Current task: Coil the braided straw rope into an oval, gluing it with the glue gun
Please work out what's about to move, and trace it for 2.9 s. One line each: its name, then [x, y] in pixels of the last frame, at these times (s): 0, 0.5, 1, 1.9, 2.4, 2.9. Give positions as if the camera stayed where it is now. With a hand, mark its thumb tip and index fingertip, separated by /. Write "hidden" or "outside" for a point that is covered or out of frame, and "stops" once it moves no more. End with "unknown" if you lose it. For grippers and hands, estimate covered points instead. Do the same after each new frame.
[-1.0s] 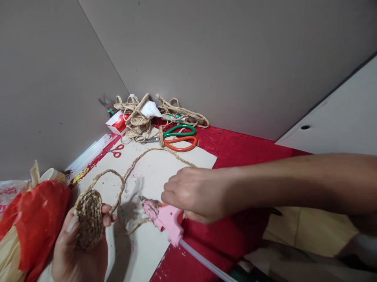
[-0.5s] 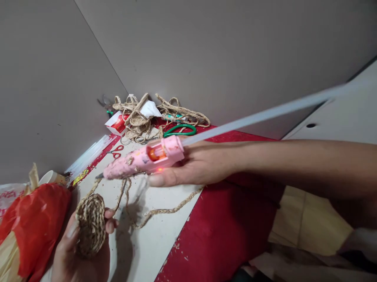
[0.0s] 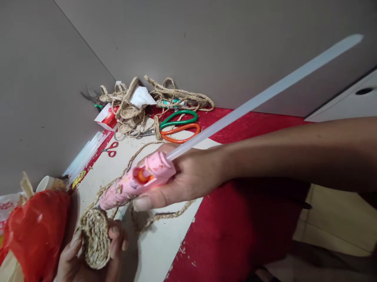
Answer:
pink hot glue gun: [137, 180] [138, 179] [138, 180] [140, 185] [141, 189] [142, 193]
left hand: [77, 239]/[88, 222] [83, 230]/[93, 221] [82, 230]/[92, 223] [90, 225]/[93, 225] [90, 228]/[92, 218] [92, 232]/[90, 217]
right hand: [138, 212]/[124, 212] [137, 213]/[126, 217] [138, 212]/[128, 218] [143, 218]/[133, 233] [144, 224]/[132, 229] [147, 227]/[140, 231]

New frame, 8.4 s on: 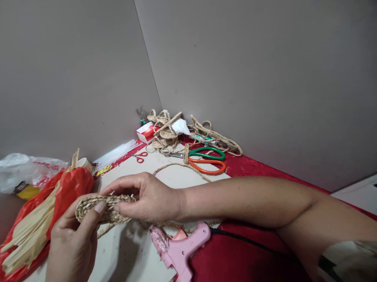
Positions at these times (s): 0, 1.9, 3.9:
oval coil of braided straw rope: [106, 209] [96, 205] hidden
left hand: [104, 202]/[101, 197] [100, 217]/[90, 191] unknown
right hand: [118, 209]/[97, 199] [108, 208]/[103, 185] [169, 234]/[168, 219]

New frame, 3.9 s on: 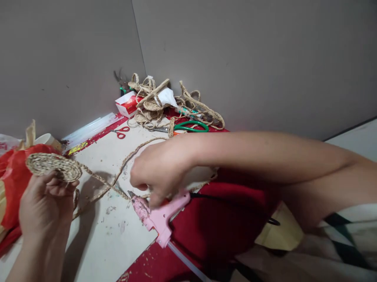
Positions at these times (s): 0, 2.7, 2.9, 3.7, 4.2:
pink hot glue gun: [159, 219] [139, 159] [140, 157] stops
right hand: [151, 206]/[151, 192] [132, 180]/[111, 169] [132, 175]/[114, 169] [130, 173]/[111, 164] [129, 175]/[111, 166]

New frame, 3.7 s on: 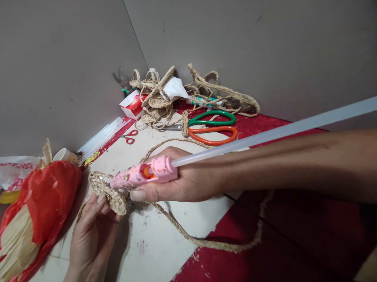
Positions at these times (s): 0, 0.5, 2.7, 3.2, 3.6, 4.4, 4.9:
pink hot glue gun: [144, 173] [144, 175] [152, 218] [170, 269] [179, 264] stops
oval coil of braided straw rope: [109, 193] [107, 193] [86, 189] [80, 196] [99, 207] [108, 211] [111, 212]
left hand: [107, 195]/[101, 188] [104, 195]/[99, 191] [85, 192]/[81, 191] [80, 198]/[73, 208] [102, 207]/[96, 205] [111, 207]/[100, 193] [115, 212]/[105, 215]
right hand: [135, 199]/[114, 185] [133, 203]/[114, 188] [163, 269]/[175, 244] [184, 280]/[163, 247] [116, 181]/[111, 167] [138, 205]/[135, 211] [135, 213]/[132, 208]

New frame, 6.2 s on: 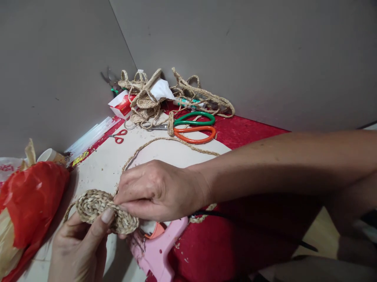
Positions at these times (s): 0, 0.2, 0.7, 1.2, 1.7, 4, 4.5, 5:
oval coil of braided straw rope: [107, 211] [102, 213] [103, 212] [105, 217] [104, 219] [111, 218] [117, 221] [116, 214]
left hand: [116, 209]/[110, 205] [107, 212]/[100, 206] [109, 211]/[101, 205] [112, 216]/[105, 214] [110, 217]/[102, 212] unknown
right hand: [124, 206]/[122, 214] [122, 202]/[116, 206] [124, 203]/[122, 209] [126, 207]/[125, 212] [126, 212]/[117, 220] [123, 212]/[126, 215] [133, 208]/[139, 220] [130, 206]/[136, 211]

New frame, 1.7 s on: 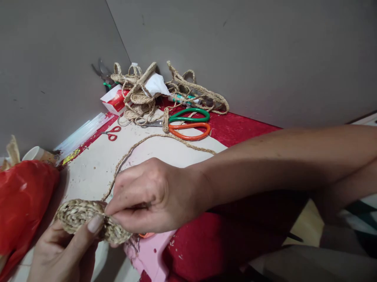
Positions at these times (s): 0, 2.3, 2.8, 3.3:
oval coil of braided straw rope: [94, 221] [100, 220] [107, 223] [108, 215]
right hand: [117, 213]/[107, 221] [114, 213]/[118, 216] [125, 208]/[132, 220] [122, 206]/[129, 211]

